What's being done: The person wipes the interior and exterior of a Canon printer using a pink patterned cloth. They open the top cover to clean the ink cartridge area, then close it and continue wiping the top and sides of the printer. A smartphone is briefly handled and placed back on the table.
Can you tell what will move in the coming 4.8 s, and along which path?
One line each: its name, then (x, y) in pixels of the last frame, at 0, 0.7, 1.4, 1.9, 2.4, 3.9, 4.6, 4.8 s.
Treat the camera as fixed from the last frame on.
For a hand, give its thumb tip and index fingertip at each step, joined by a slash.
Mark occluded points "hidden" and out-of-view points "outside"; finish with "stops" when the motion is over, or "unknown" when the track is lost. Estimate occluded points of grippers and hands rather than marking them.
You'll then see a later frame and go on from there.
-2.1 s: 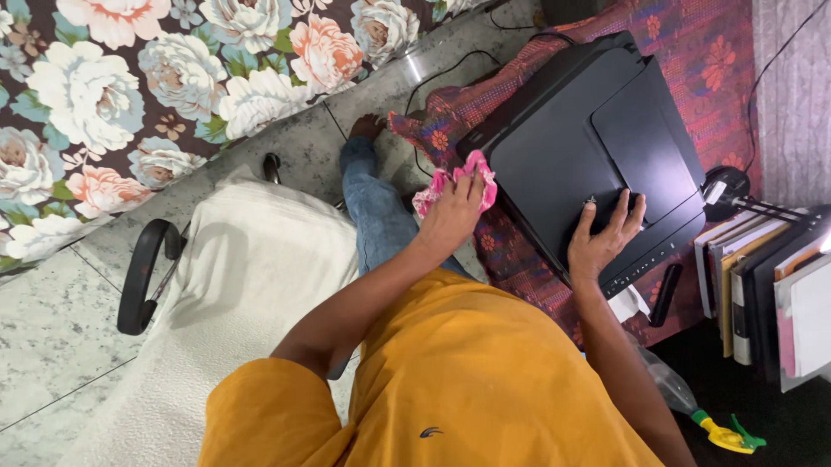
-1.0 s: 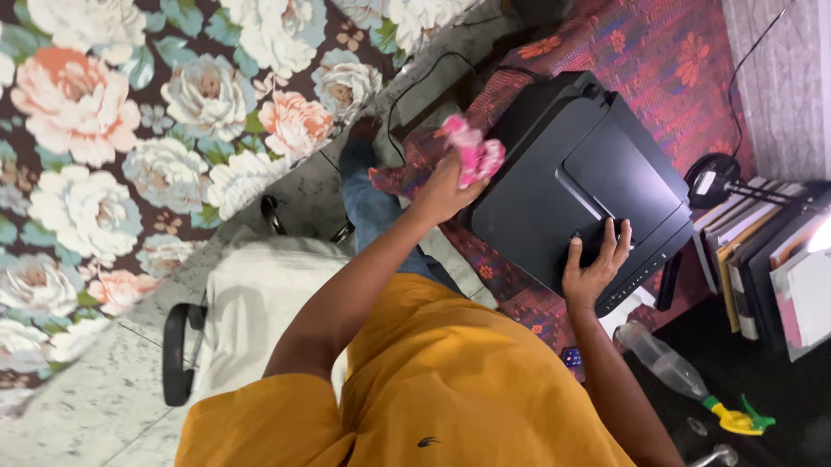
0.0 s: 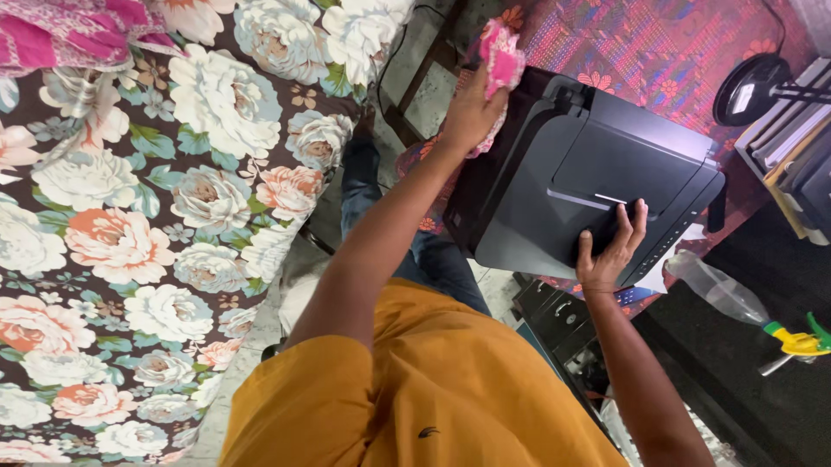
pink patterned cleaning cloth: (499, 65) (420, 243) (648, 246) (612, 202) (701, 158) (827, 171) (824, 58) (774, 44)
black Canon printer: (587, 184) (587, 184) (587, 184) (544, 126) (630, 112) (796, 79) (786, 39) (796, 29)
left hand: (506, 97)/(491, 64) (431, 246)/(419, 234) (414, 179)/(414, 163) (407, 163)/(413, 149) (525, 144)/(494, 85) outside outside outside
right hand: (583, 229)/(621, 205) (578, 234)/(613, 208) (658, 247)/(666, 238) (624, 200)/(617, 191) (716, 161)/(695, 157) outside (762, 71)/outside (721, 75)/(805, 53)

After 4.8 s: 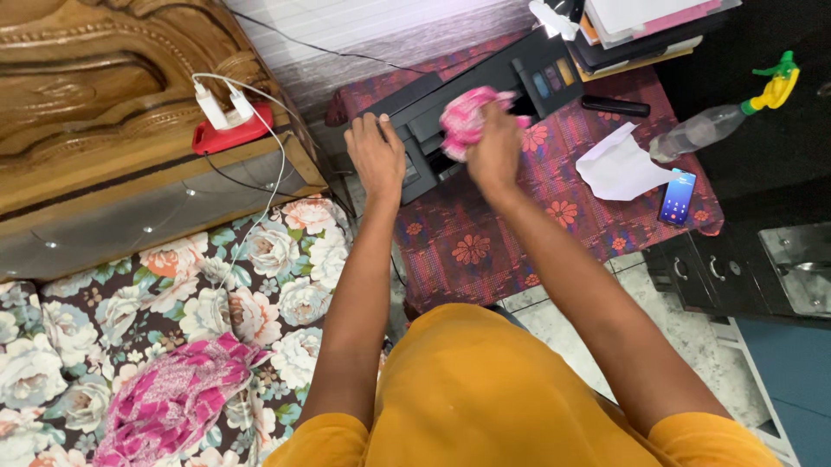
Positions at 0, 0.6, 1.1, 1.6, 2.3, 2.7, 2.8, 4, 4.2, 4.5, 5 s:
pink patterned cleaning cloth: (473, 119) (477, 114) (504, 193) (430, 201) (411, 240) (507, 175) (563, 144) (619, 109) (621, 120) (622, 159) (617, 194)
black Canon printer: (465, 114) (468, 104) (431, 131) (445, 145) (435, 141) (451, 145) (453, 139) (483, 130) (491, 155) (494, 180) (493, 206)
left hand: (384, 117)/(380, 125) (383, 112)/(377, 118) (366, 123)/(359, 137) (385, 126)/(376, 141) (384, 120)/(382, 140) (399, 120)/(392, 138) (402, 120)/(393, 135) (418, 142)/(412, 144) (426, 183)/(407, 176) (426, 234)/(412, 220) (438, 264)/(417, 248)
right hand: (476, 141)/(483, 111) (480, 136)/(482, 107) (515, 194)/(528, 176) (428, 220)/(448, 198) (404, 249)/(401, 243) (512, 185)/(514, 175) (543, 137)/(549, 133) (621, 122)/(614, 116) (622, 124)/(616, 120) (619, 169)/(607, 162) (615, 206)/(604, 198)

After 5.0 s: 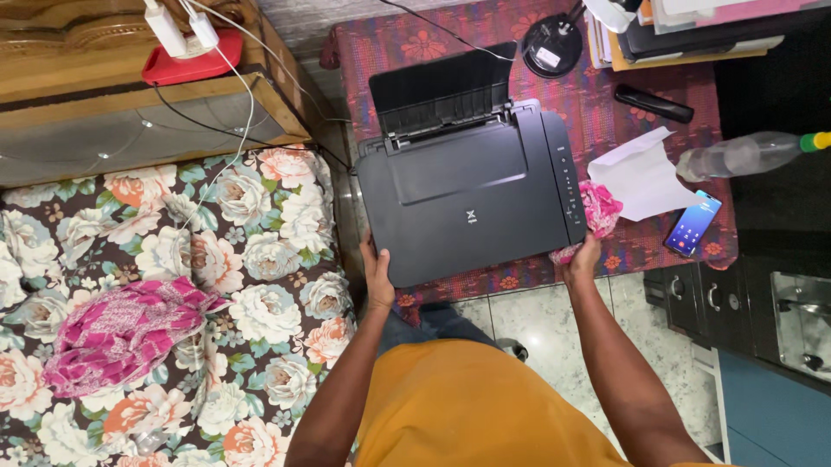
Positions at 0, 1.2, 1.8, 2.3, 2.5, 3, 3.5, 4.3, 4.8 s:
pink patterned cleaning cloth: (596, 211) (598, 243) (619, 175) (335, 173) (519, 69) (341, 231) (484, 166) (363, 330) (350, 216)
black Canon printer: (467, 195) (456, 174) stops
left hand: (385, 249)/(372, 227) (468, 48)/(464, 32) (425, 36)/(418, 49) (395, 55)/(391, 70) (393, 51)/(397, 62) (404, 141)/(411, 119) (417, 190)/(423, 164) (323, 174)/(349, 164) (239, 209)/(251, 203)
right hand: (589, 223)/(583, 211) (600, 248)/(603, 239) (602, 195)/(653, 179) (358, 156)/(349, 133) (542, 82)/(553, 72) (376, 237)/(371, 214) (475, 191)/(485, 158) (378, 324)/(356, 324) (368, 247)/(355, 227)

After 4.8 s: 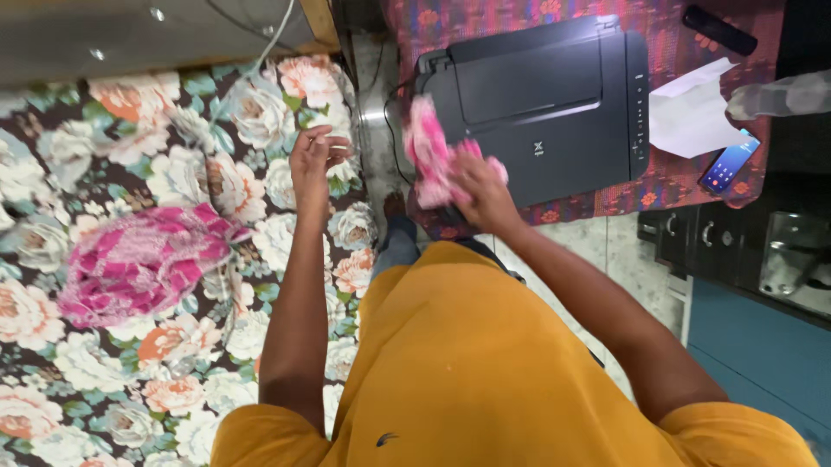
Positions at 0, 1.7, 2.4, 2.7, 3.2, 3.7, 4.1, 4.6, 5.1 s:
pink patterned cleaning cloth: (441, 160) (482, 193) (455, 219) (451, 216) (486, 212) (590, 167) (512, 149) (627, 171) (609, 204)
left hand: (322, 139)/(330, 132) (352, 160)/(358, 160) (440, 197)/(432, 201) (438, 200)/(431, 205) (428, 198)/(423, 203) (428, 195)/(425, 198) (436, 192)/(437, 194) (491, 181)/(490, 182) (557, 173)/(551, 179)
right hand: (457, 195)/(448, 172) (492, 205)/(496, 186) (454, 204)/(473, 210) (456, 200)/(469, 208) (495, 194)/(502, 192) (584, 149)/(589, 139) (500, 177)/(492, 137) (614, 179)/(613, 146) (615, 210)/(607, 189)

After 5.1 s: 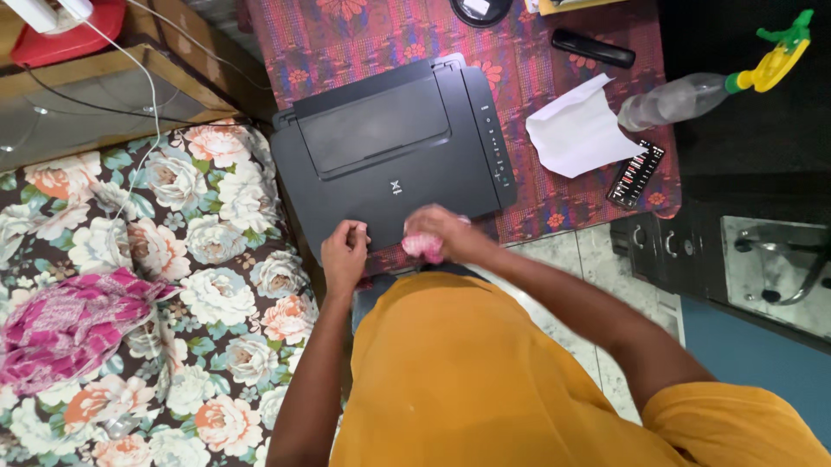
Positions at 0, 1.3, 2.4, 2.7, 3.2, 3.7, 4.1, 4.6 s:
pink patterned cleaning cloth: (422, 243) (286, 160) (315, 122) (344, 222) (371, 127) (361, 74) (453, 136) (384, 245)
left hand: (363, 224)/(363, 229) (335, 249)/(338, 248) (173, 350)/(174, 343) (163, 329)/(165, 322) (229, 265)/(217, 250) (318, 210)/(291, 185) stops
right hand: (434, 245)/(413, 230) (284, 171)/(253, 144) (253, 168)/(252, 148) (277, 299)/(270, 293) (335, 183)/(304, 151) (360, 104)/(334, 76) (456, 132)/(450, 109) (399, 250)/(408, 228)

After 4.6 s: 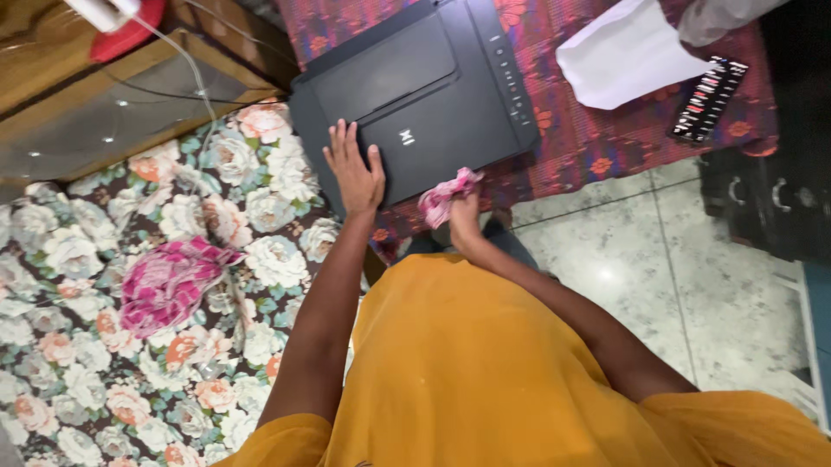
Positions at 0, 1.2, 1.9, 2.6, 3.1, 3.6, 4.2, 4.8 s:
pink patterned cleaning cloth: (447, 197) (513, 164) (544, 171) (574, 74) stops
black Canon printer: (413, 106) (413, 106) (413, 106) (442, 83) (425, 44) outside outside outside
left hand: (372, 147)/(352, 123) (377, 202)/(369, 163) (378, 140)/(361, 109) (326, 119)/(349, 126) (307, 80)/(333, 83) (276, 5)/(306, 12) (271, 27)/(294, 35) (407, 120)/(404, 118)
right hand: (456, 193)/(466, 171) (512, 169)/(527, 158) (558, 168)/(567, 154) (560, 1)/(541, 14) outside outside outside (619, 148)/(617, 140)

